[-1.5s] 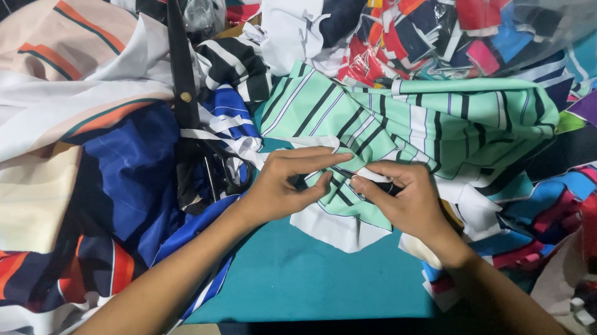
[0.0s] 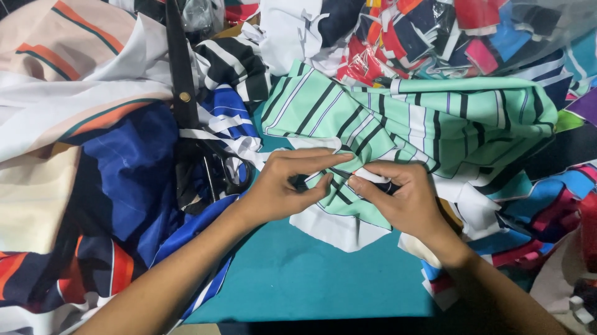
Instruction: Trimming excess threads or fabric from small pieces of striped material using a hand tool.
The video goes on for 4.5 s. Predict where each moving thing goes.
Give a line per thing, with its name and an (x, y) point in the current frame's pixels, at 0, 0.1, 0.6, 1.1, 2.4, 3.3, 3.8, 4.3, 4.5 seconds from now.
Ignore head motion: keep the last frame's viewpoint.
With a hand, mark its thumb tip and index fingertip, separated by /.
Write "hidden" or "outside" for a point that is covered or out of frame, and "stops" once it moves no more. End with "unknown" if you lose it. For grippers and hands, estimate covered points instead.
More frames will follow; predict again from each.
fabric-wrapped thread snips: (367, 178) (365, 177) (364, 176) (362, 175) (362, 175) (363, 176) (374, 164) stops
left hand: (328, 178)/(350, 156) (330, 179)/(352, 157) (331, 179)/(352, 155) (331, 180)/(351, 156) (333, 184)/(352, 156) (296, 156)/(315, 106) (290, 146)/(306, 107) (317, 166)/(329, 133) (312, 173)/(328, 125)
right hand: (353, 181)/(353, 186) (352, 181)/(353, 184) (349, 179)/(350, 185) (348, 176)/(349, 183) (346, 178)/(344, 179) (349, 175)/(345, 168) (359, 168)/(357, 159) stops

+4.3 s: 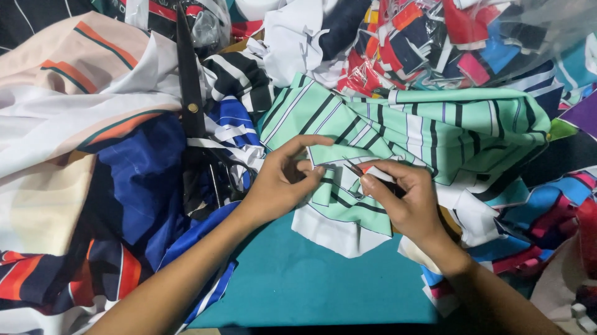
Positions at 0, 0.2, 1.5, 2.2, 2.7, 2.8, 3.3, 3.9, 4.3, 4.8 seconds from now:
fabric-wrapped thread snips: (375, 175) (374, 176) (365, 186) (373, 180) stops
left hand: (318, 174)/(330, 143) (314, 181)/(329, 134) (334, 189)/(337, 137) (338, 181)/(347, 179) (342, 185)/(351, 173) (343, 188)/(352, 173) (340, 189)/(351, 178) (337, 188)/(351, 181) (341, 186)/(353, 173) (338, 186)/(351, 174)
right hand: (362, 178)/(357, 169) (361, 178)/(356, 170) (354, 183)/(354, 168) (357, 178)/(365, 160) (356, 176)/(369, 163) (357, 176)/(369, 164) (356, 177)/(368, 167) (358, 178)/(367, 169) (356, 175)/(371, 162) (357, 174)/(370, 161)

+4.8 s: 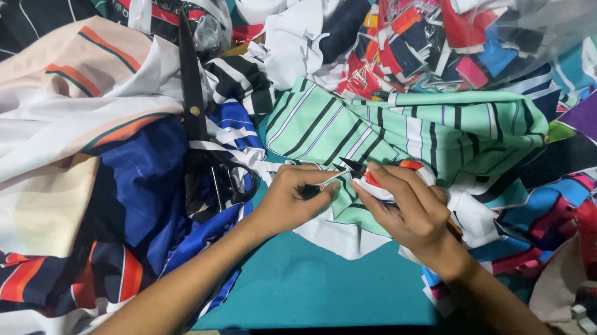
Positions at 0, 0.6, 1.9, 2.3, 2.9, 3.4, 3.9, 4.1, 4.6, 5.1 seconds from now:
fabric-wrapped thread snips: (371, 180) (366, 186) (365, 187) (366, 186) (366, 187) (365, 187) (365, 186) (364, 186) (387, 167) (380, 155)
left hand: (337, 187)/(350, 176) (341, 186)/(350, 168) (340, 187)/(342, 187) (340, 188)/(342, 186) (340, 186)/(342, 184) (340, 186)/(342, 186) (342, 187)/(344, 187) (342, 188)/(344, 189) (322, 160)/(328, 143) (349, 220)/(352, 195)
right hand: (355, 175)/(368, 162) (352, 182)/(363, 169) (354, 183)/(363, 173) (352, 181)/(363, 171) (354, 181)/(363, 171) (353, 180)/(362, 172) (352, 182)/(363, 174) (352, 182)/(361, 172) (364, 165)/(379, 147) (364, 160)/(378, 131)

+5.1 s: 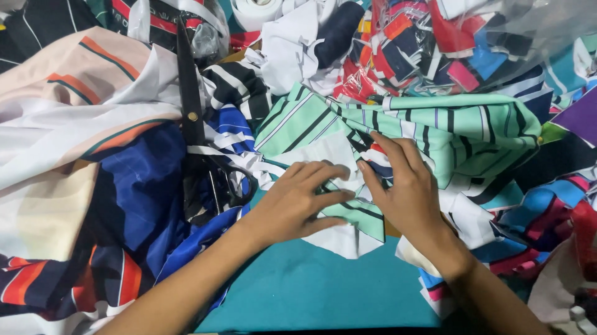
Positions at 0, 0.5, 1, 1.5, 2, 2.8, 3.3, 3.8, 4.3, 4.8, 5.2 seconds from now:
mint green striped garment: (392, 144) (392, 143) (388, 141) (398, 137) (412, 139) (416, 141) (406, 141) (389, 145) (392, 144) stops
fabric-wrapped thread snips: (377, 158) (379, 157) (382, 162) (415, 160) (406, 166) (418, 192) (566, 197) (539, 182) (374, 188) (447, 175) (416, 167)
left hand: (347, 222)/(349, 197) (321, 192)/(336, 165) (284, 174)/(320, 161) (345, 177)/(356, 135) (286, 103)/(314, 93) (382, 198)/(415, 163) (320, 181)/(353, 158) (299, 178)/(287, 149) (334, 184)/(334, 184) (299, 159)/(303, 154) (273, 123)/(281, 162)
right hand: (361, 162)/(375, 134) (361, 163)/(375, 134) (377, 166)/(375, 152) (394, 162)/(380, 152) (374, 185)/(383, 143) (400, 203)/(400, 174) (512, 187)/(552, 159) (509, 183)/(537, 173) (370, 198)/(368, 181) (429, 170)/(442, 148) (397, 165)/(398, 160)

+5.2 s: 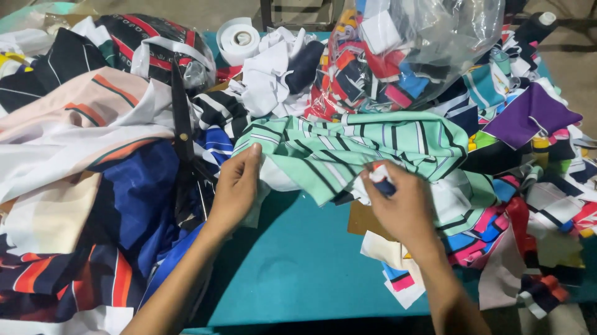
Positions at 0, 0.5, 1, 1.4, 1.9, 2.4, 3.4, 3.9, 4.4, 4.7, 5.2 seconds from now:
fabric-wrapped thread snips: (381, 180) (339, 188) (369, 166) (368, 169) (374, 166) (348, 183) (370, 186) (351, 188) (360, 179) (364, 179) (362, 173)
left hand: (255, 143)/(263, 178) (312, 187)/(299, 168) (320, 190)/(318, 182) (327, 188)/(306, 150) (287, 167)/(288, 147) (306, 175)/(286, 142) (304, 181)/(309, 168) (304, 173)/(309, 148) (316, 188)/(322, 173) (324, 192)/(330, 186) (330, 196)/(334, 189)
right hand: (365, 178)/(365, 174) (336, 192)/(337, 179) (351, 163)/(354, 175) (348, 165)/(358, 186) (361, 156)/(337, 158) (334, 180)/(336, 172) (353, 173)/(348, 171) (330, 183)/(330, 201) (334, 183)/(338, 190) (336, 184)/(342, 187) (334, 179)/(338, 170)

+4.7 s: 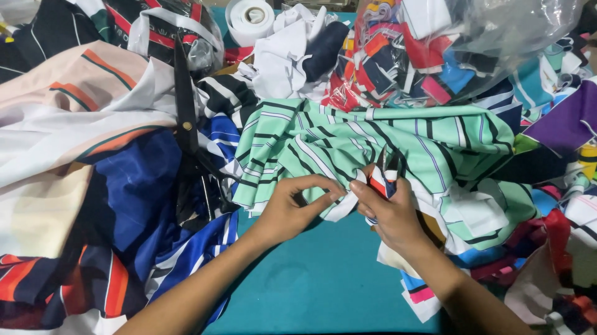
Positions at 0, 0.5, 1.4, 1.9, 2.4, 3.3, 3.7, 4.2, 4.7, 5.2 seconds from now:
fabric-wrapped thread snips: (383, 180) (382, 174) (363, 196) (361, 192) (355, 193) stops
left hand: (341, 195)/(349, 188) (347, 199)/(352, 191) (316, 173)/(326, 171) (323, 177)/(321, 150) (329, 188)/(331, 160) (331, 190)/(335, 161) stops
right hand: (352, 184)/(358, 187) (350, 179)/(355, 169) (365, 188)/(342, 188) (355, 193)/(341, 199) (344, 193)/(336, 199) (348, 193)/(339, 200) (348, 195)/(338, 198) (346, 193)/(345, 212) stops

